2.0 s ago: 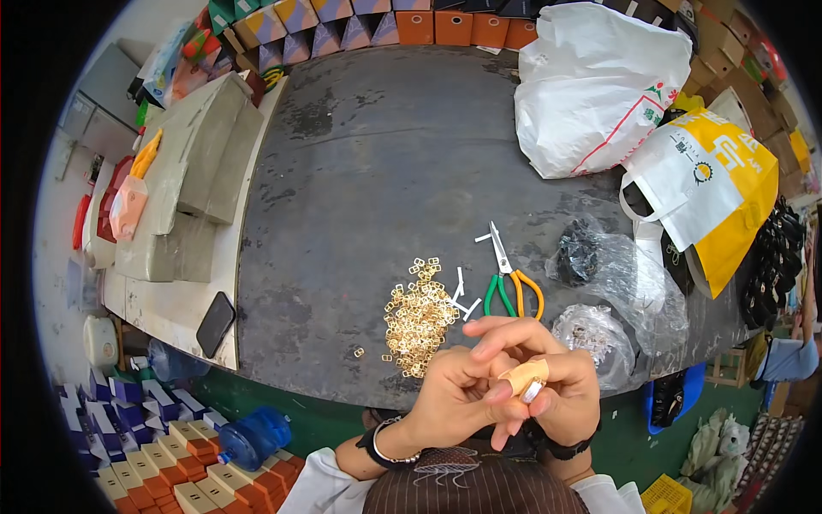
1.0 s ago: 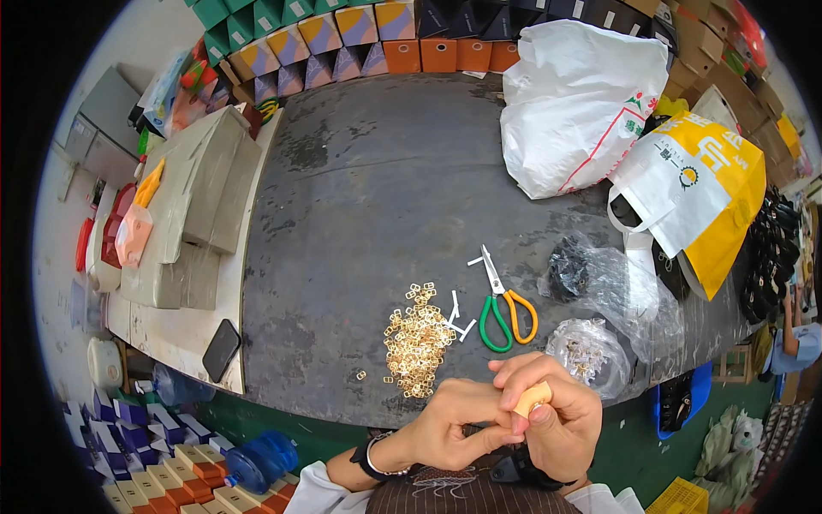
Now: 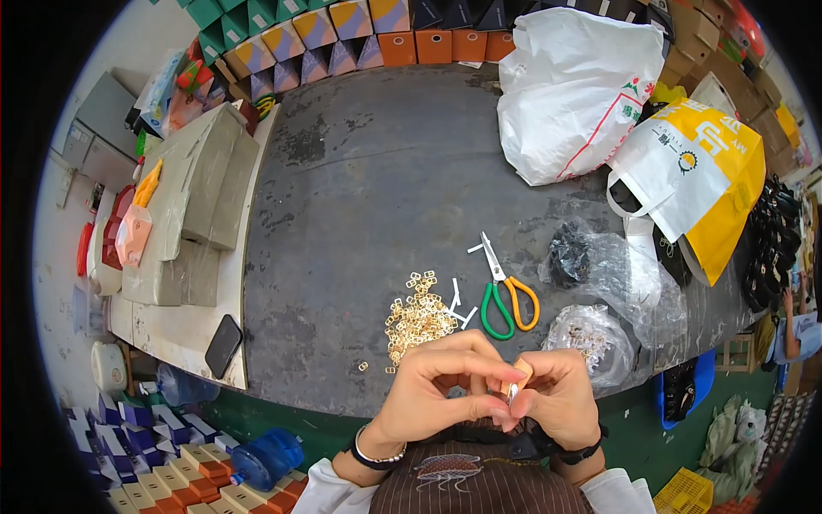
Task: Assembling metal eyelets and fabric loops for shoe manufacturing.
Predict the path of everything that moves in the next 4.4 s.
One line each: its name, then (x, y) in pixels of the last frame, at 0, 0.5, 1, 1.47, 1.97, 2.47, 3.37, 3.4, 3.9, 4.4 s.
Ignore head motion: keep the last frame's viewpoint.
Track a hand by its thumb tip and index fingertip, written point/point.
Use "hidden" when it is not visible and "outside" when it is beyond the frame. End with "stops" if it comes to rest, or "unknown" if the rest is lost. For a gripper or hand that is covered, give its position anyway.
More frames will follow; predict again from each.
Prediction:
gold buckle with white fabric loop: (511, 392) (504, 375) (490, 369) (484, 353) (489, 366) (484, 373) (479, 374) (479, 374) (471, 374) (472, 369)
left hand: (507, 408)/(519, 372) (490, 377)/(501, 351) (488, 365)/(502, 336) (479, 353)/(488, 329) (487, 373)/(493, 348) (476, 374)/(476, 373) (472, 377)/(476, 372) (473, 377)/(477, 373) (466, 376)/(471, 370) (465, 375)/(472, 367)
right hand: (501, 399)/(502, 402) (505, 388)/(517, 356) (489, 382)/(495, 355) (486, 365)/(498, 338) (499, 371)/(498, 360) (494, 372)/(494, 367) (484, 376)/(484, 376) (484, 375)/(483, 375) stops

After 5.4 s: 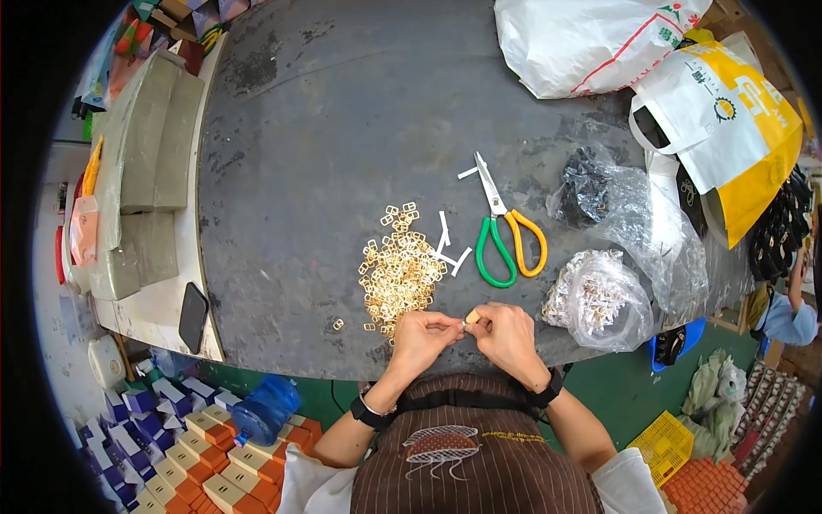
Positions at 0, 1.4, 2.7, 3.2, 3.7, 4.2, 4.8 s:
gold buckle with white fabric loop: (464, 324) (482, 349) (537, 376) (540, 384) (544, 390) (540, 387) (538, 382)
left hand: (457, 327)/(461, 323) (474, 342)/(482, 334) (515, 382)/(526, 372) (521, 381)/(529, 369) (525, 390)/(531, 385) (520, 393)/(519, 389) (531, 395)/(532, 374)
right hand: (474, 326)/(477, 322) (494, 351)/(494, 344) (528, 390)/(545, 366) (530, 398)/(550, 378) (533, 406)/(550, 379) (540, 394)/(554, 381) (552, 388)/(567, 377)

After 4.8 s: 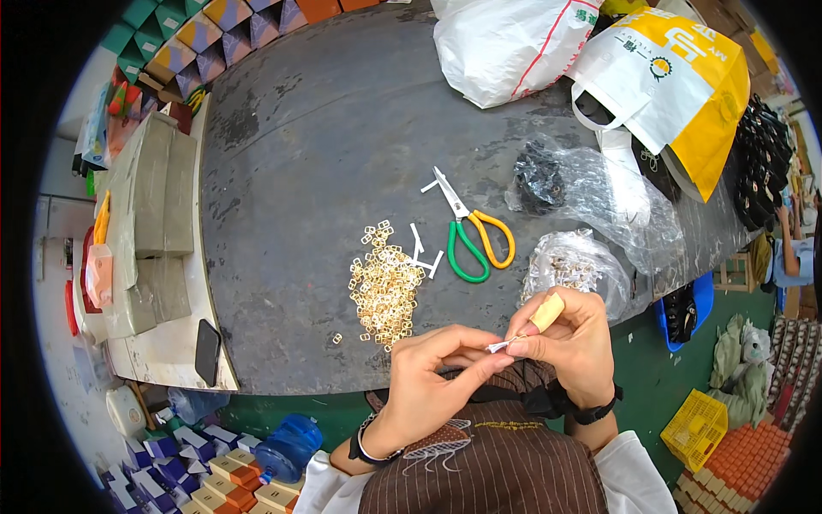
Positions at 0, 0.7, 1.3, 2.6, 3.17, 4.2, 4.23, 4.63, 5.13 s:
gold buckle with white fabric loop: (502, 344) (577, 285) hidden hidden hidden hidden hidden hidden hidden
white fabric strip: (425, 266) (425, 266) (420, 263) (485, 271) (499, 297) (511, 318) (512, 318) (507, 312) (497, 317)
small gold buckle: hidden hidden hidden (424, 274) (459, 312) (480, 317) (481, 317) (481, 310) (491, 320)
left hand: (501, 360)/(498, 340) (413, 323)/(405, 322) (392, 291)/(388, 288) (416, 273)/(418, 263) (444, 313)/(450, 297) (466, 321)/(469, 310) (467, 321)/(471, 310) (474, 317)/(478, 297) (483, 324)/(485, 300)
right hand: (512, 345)/(527, 334) (591, 284)/(596, 274) (436, 265)/(436, 260) (489, 274)/(482, 260) (510, 300)/(502, 289) (517, 317)/(511, 303) (518, 316)/(512, 302) (508, 314)/(504, 304) (503, 318)/(498, 310)

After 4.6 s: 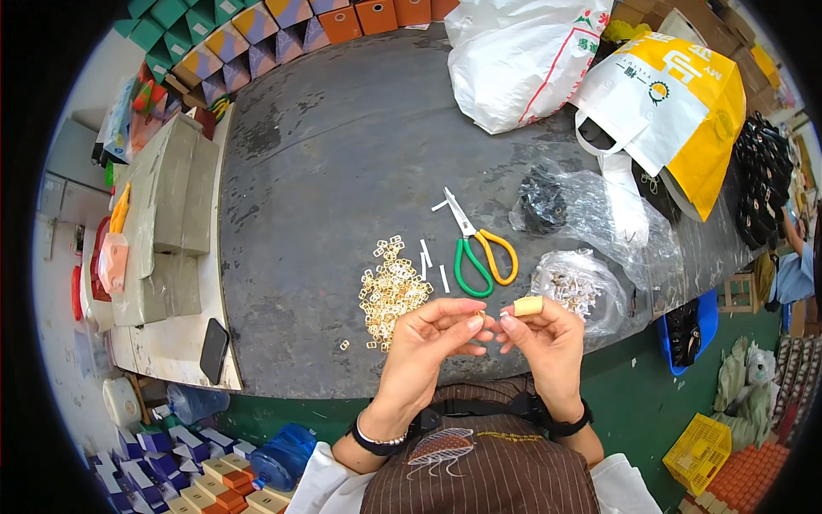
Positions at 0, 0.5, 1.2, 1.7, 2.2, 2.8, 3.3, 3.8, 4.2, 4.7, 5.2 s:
white fabric strip: (505, 316) (496, 321) (493, 322) (479, 315) (466, 307) (486, 325) (476, 311) (476, 310) (471, 316) (476, 311) (480, 312)
left hand: (474, 322)/(479, 304) (482, 327)/(486, 307) (489, 329)/(494, 310) (484, 318)/(486, 301) (474, 310)/(475, 298) (474, 318)/(477, 304) (459, 310)/(461, 303) (461, 311)/(469, 303) (453, 305)/(465, 302) (461, 314)/(465, 304) (459, 315)/(461, 305)
right hand: (507, 321)/(504, 312) (502, 324)/(498, 317) (500, 323)/(496, 316) (496, 321)/(501, 294) (484, 319)/(489, 286) (489, 317)/(497, 282) (486, 317)/(493, 285) (482, 316)/(483, 307) (479, 316)/(478, 307) (483, 315)/(486, 311) (484, 317)/(492, 290)

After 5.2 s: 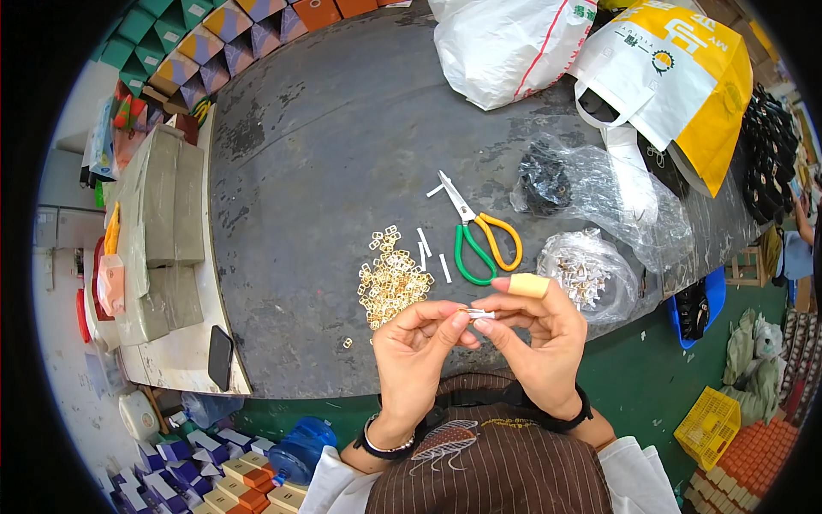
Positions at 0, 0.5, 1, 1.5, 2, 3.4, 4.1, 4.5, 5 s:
white fabric strip: (482, 315) (481, 323) (484, 319) (482, 319) (482, 324) hidden (450, 315) stops
right hand: (486, 318)/(494, 289) (489, 321)/(480, 301) (490, 317)/(484, 303) (487, 316)/(479, 310) (484, 319)/(475, 309) (485, 320)/(488, 311) (482, 321)/(482, 315) (484, 321)/(483, 315) (477, 328)/(465, 323)

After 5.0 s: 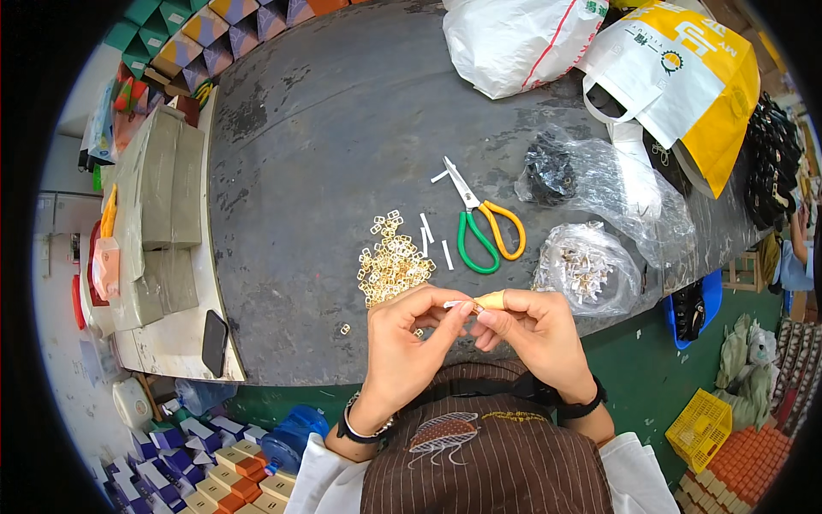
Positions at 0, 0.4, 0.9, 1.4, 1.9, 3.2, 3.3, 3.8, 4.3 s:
white fabric strip: (455, 305) (454, 311) (451, 310) (448, 311) (452, 332) (436, 336) (434, 336) (438, 331) (456, 338)
small gold buckle: (478, 310) (480, 316) (473, 312) (471, 311) (470, 340) (464, 335) (463, 334) (466, 325) (475, 323)
left hand: (466, 307)/(469, 301) (466, 313)/(469, 305) (461, 310)/(464, 300) (459, 310)/(464, 306) (451, 326)/(450, 329) (444, 335)/(444, 334) (443, 335)/(443, 333) (445, 328)/(442, 330) (457, 335)/(453, 329)
right hand: (482, 314)/(469, 309) (488, 314)/(474, 319) (478, 316)/(468, 316) (476, 312)/(473, 323) (479, 342)/(479, 352) (465, 341)/(481, 354) (465, 343)/(480, 353) (463, 334)/(480, 345) (471, 331)/(484, 342)

